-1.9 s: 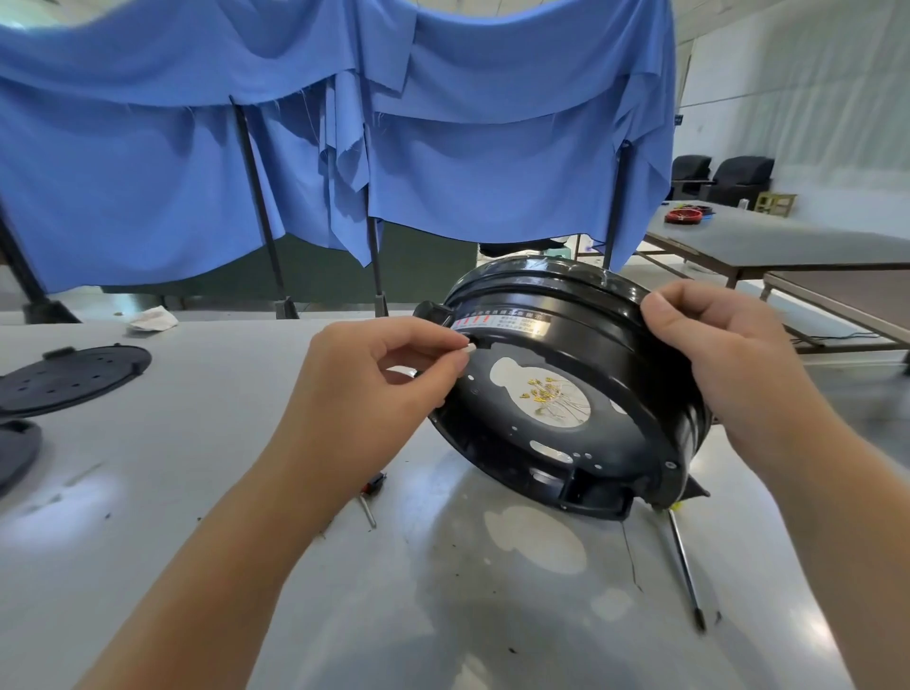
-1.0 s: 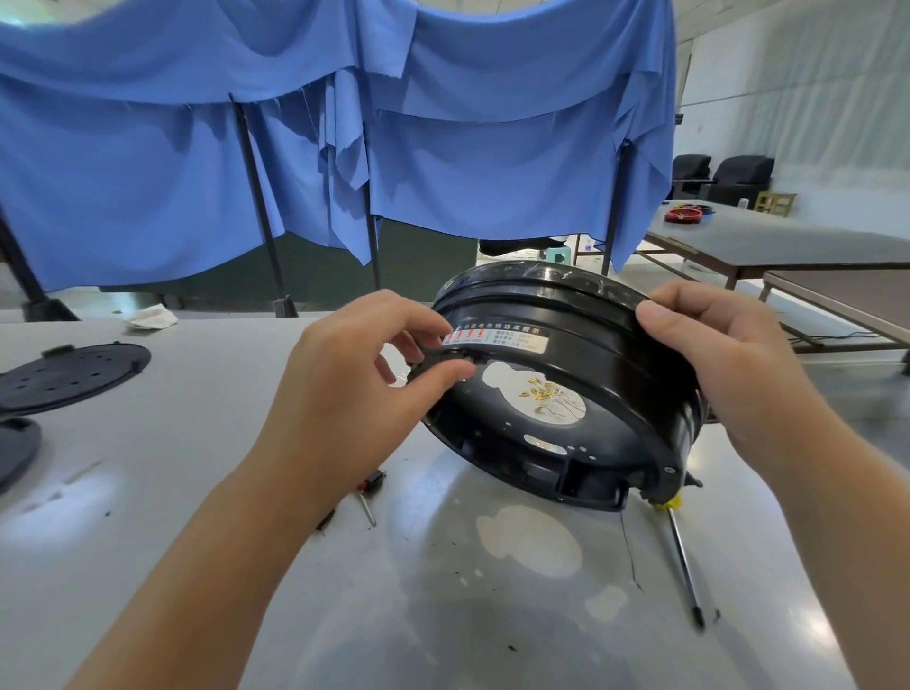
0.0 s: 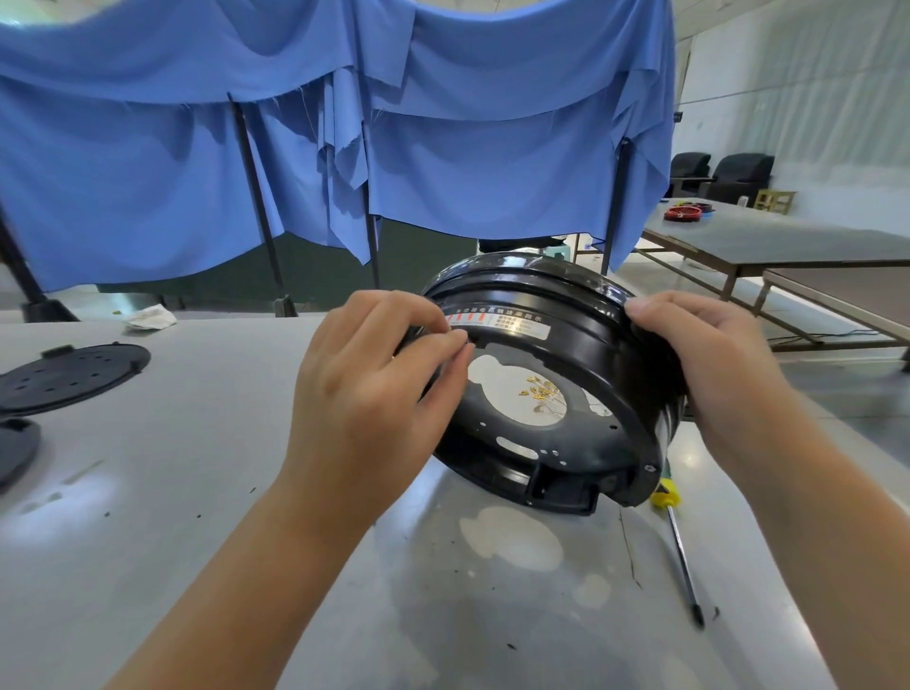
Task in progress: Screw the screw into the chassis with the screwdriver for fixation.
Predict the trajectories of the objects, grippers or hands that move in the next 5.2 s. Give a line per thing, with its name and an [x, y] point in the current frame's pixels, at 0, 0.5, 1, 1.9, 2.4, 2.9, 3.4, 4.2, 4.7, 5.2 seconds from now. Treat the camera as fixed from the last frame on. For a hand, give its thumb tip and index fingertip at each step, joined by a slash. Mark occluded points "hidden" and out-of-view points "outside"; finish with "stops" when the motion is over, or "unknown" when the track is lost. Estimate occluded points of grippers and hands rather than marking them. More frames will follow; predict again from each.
round black chassis with metal plate: [547, 381] [550, 381] [546, 382] [553, 402] [514, 481] [523, 492] stops
long silver screw: [364, 510] [364, 510] [364, 510] [364, 510] [364, 510] [364, 510] [364, 510] hidden hidden [399, 484]
left hand: [453, 329]/[442, 333] [455, 333]/[446, 341] [454, 333]/[441, 329] [515, 465]/[480, 348] [500, 553]/[526, 486] [504, 576]/[554, 532] [514, 625]/[519, 561] [335, 517]/[353, 499] [348, 527]/[353, 519] [390, 484]/[401, 491]
right hand: [620, 302]/[614, 335] [623, 294]/[611, 326] [615, 298]/[606, 329] [625, 297]/[618, 353] [535, 543]/[538, 508] [572, 606]/[564, 576] [568, 617]/[571, 599] [546, 607]/[567, 598] stops

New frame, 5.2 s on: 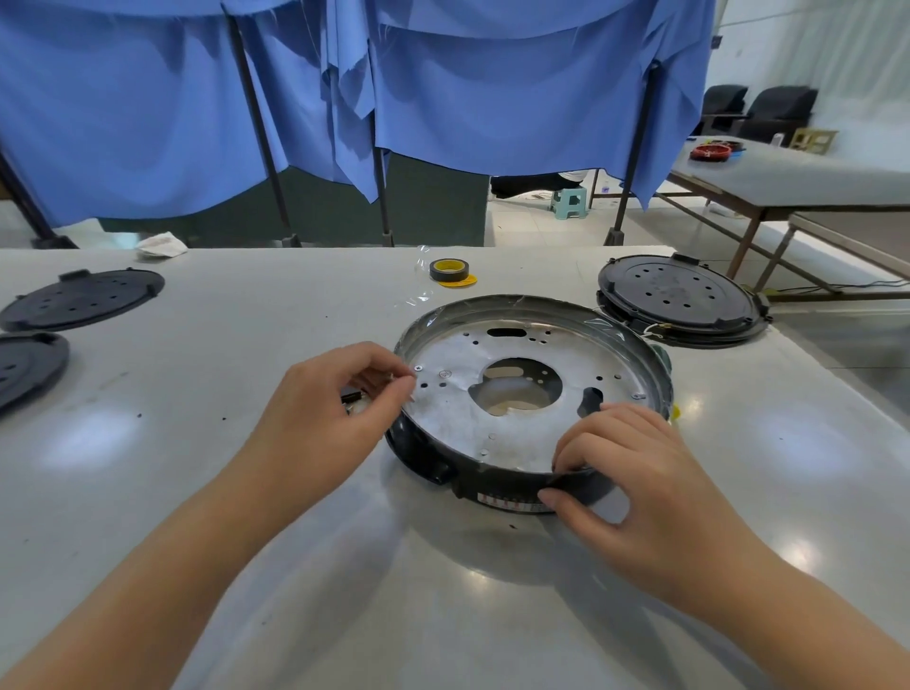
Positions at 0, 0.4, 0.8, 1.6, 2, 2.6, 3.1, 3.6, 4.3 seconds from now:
green and yellow screwdriver: [675, 411] [675, 411] [675, 411] [675, 411] [675, 411] [673, 416] [696, 305] [566, 283] [570, 273]
long silver screw: [412, 376] [514, 441] [516, 460] [524, 467] hidden hidden hidden hidden [514, 465]
left hand: [404, 381]/[414, 386] [535, 423]/[534, 433] [537, 435]/[534, 448] [528, 454]/[533, 463] [536, 460]/[524, 464] [531, 453]/[529, 460] [535, 462]/[517, 460] [531, 459]/[525, 460] [508, 455]/[530, 460]
right hand: [546, 493]/[564, 485] [550, 491]/[566, 483] [549, 488]/[566, 483] [548, 491]/[560, 482] [676, 360]/[666, 352] [673, 385]/[675, 389] [644, 233]/[667, 232] [540, 222]/[558, 201] [557, 213]/[569, 193]

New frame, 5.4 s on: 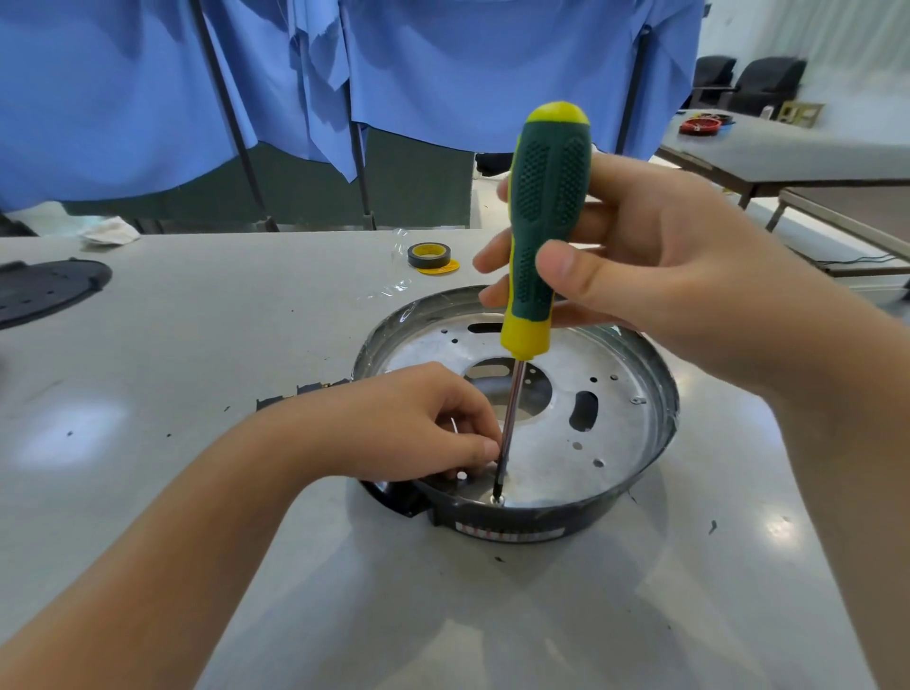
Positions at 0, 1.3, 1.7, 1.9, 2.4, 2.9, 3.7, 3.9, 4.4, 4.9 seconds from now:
green and yellow screwdriver: [529, 313] [522, 317] [528, 321] [542, 323] [529, 322] [535, 321] [545, 325] [532, 324] stops
left hand: [504, 445]/[513, 464] [525, 421]/[518, 393] [525, 423]/[556, 396] [541, 450]/[538, 397] [522, 437]/[551, 421] [533, 442]/[533, 419] [535, 445]/[545, 438] [520, 429]/[551, 423] [536, 447]/[532, 417] [532, 458]/[562, 419]
right hand: [527, 258]/[498, 206] [513, 279]/[481, 204] [502, 331]/[485, 244] [461, 325]/[516, 258] [552, 323]/[478, 237] [451, 330]/[503, 265] [453, 355]/[515, 298] [534, 322]/[475, 229] [441, 341]/[502, 253] [526, 362]/[484, 287]

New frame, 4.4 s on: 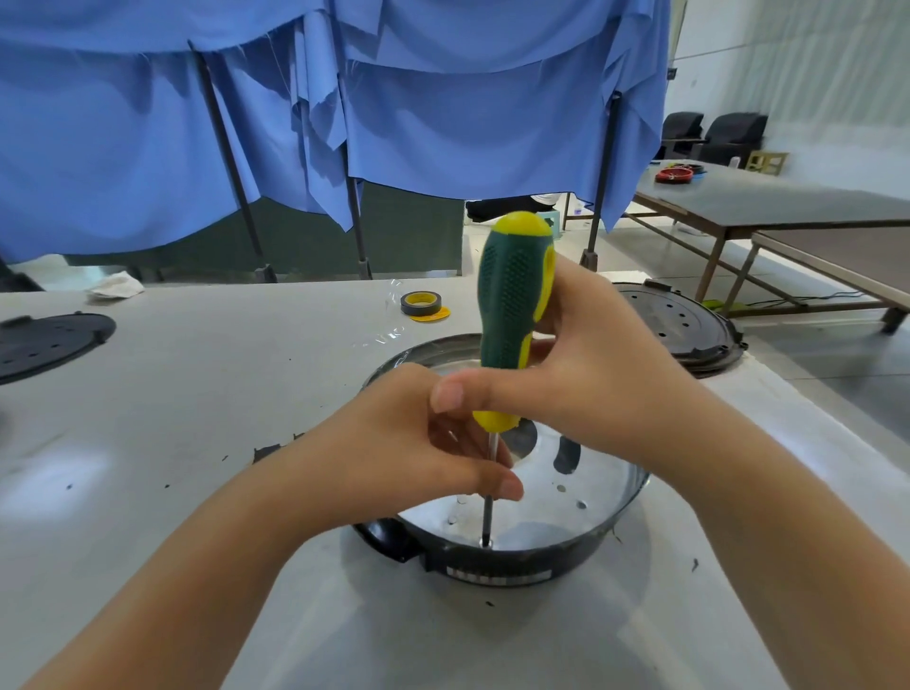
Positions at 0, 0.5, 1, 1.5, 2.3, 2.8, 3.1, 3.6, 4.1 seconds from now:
left hand: [517, 491]/[512, 462] [513, 501]/[540, 464] [497, 489]/[519, 473] [508, 491]/[509, 478] [483, 553]/[465, 541] [481, 551]/[461, 543] [484, 553]/[457, 542] stops
right hand: [425, 397]/[479, 317] [500, 415]/[463, 347] [498, 382]/[447, 308] [435, 392]/[483, 327] [444, 373]/[493, 211] [453, 282]/[440, 229] [476, 236]/[499, 253] [432, 234]/[514, 276] [419, 212]/[469, 256]

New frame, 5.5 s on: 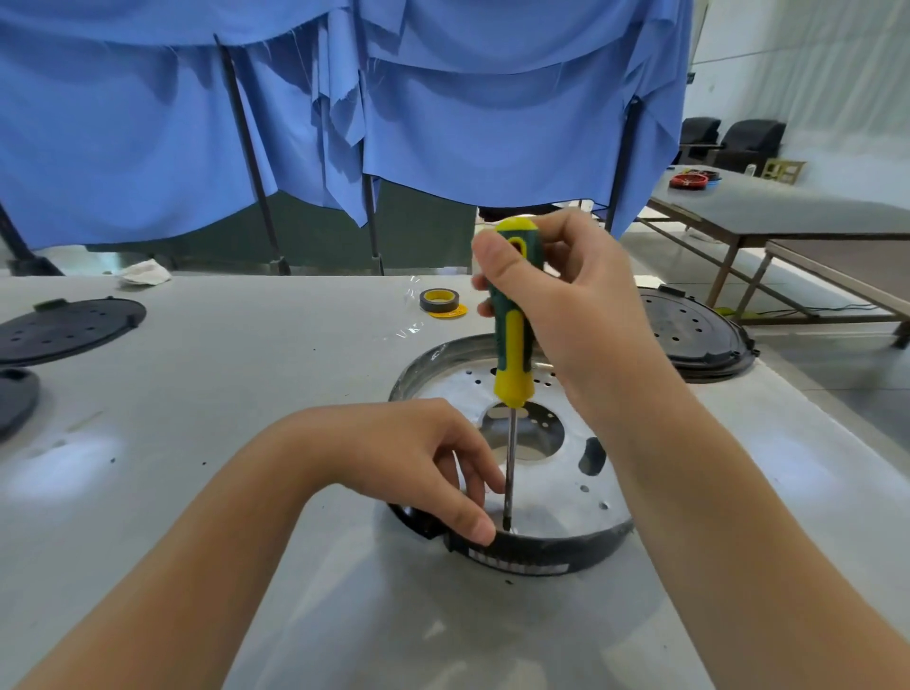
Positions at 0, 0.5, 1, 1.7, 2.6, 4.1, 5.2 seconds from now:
green and yellow screwdriver: [513, 376] [554, 382] [526, 383] [525, 381] [531, 377] [710, 443] [685, 444]
left hand: [506, 529]/[512, 497] [506, 536]/[511, 503] [510, 535]/[483, 518] [513, 535]/[479, 520] [513, 544]/[487, 526] [507, 561]/[518, 499] [528, 533]/[559, 455]
right hand: [475, 236]/[497, 241] [518, 239]/[539, 260] [522, 201]/[486, 275] [515, 201]/[499, 272] [479, 253]/[488, 282] [636, 392]/[665, 379] [628, 384]/[644, 376]

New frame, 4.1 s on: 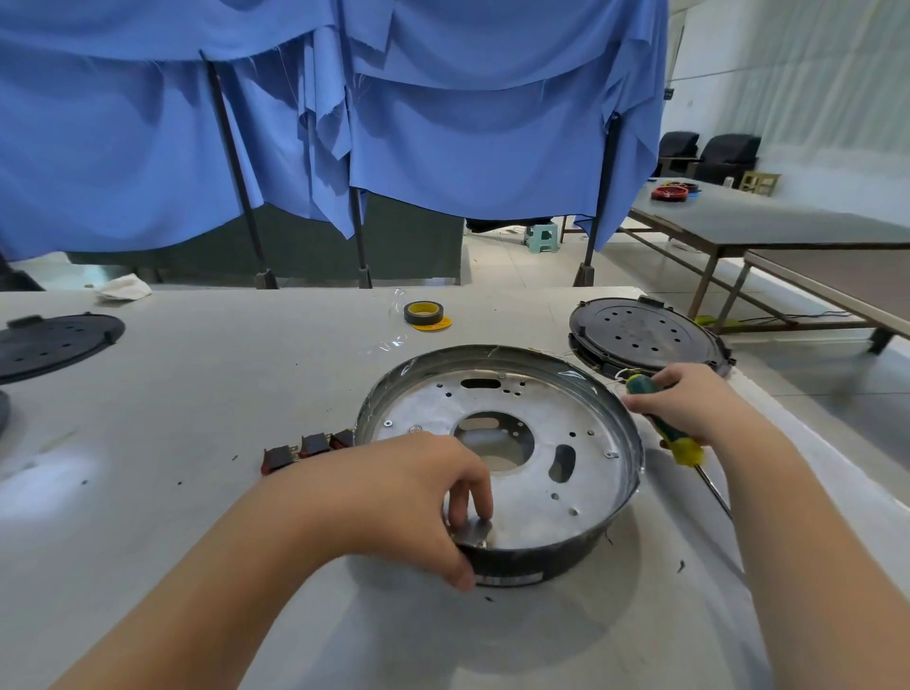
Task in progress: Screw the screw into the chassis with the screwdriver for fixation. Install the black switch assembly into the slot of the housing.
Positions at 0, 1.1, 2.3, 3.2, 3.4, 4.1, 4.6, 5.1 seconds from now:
round black chassis with metal plate: [499, 461] [499, 454] [473, 331] [457, 334] [461, 334] [459, 350] [469, 350] [504, 439]
green and yellow screwdriver: [688, 452] [665, 454] hidden [678, 453] stops
left hand: [485, 577]/[496, 514] [506, 548]/[537, 468] [529, 443]/[510, 354] [388, 297]/[422, 332] [363, 281]/[398, 335] [335, 277]/[346, 305] [391, 360]/[372, 268] [406, 416]/[429, 374]
right hand: [615, 403]/[643, 390] [607, 395]/[623, 386] [585, 254]/[519, 292] [431, 313]/[459, 335] [425, 311]/[440, 341] [567, 353]/[571, 349] [578, 359]/[584, 345] [616, 392]/[628, 414]

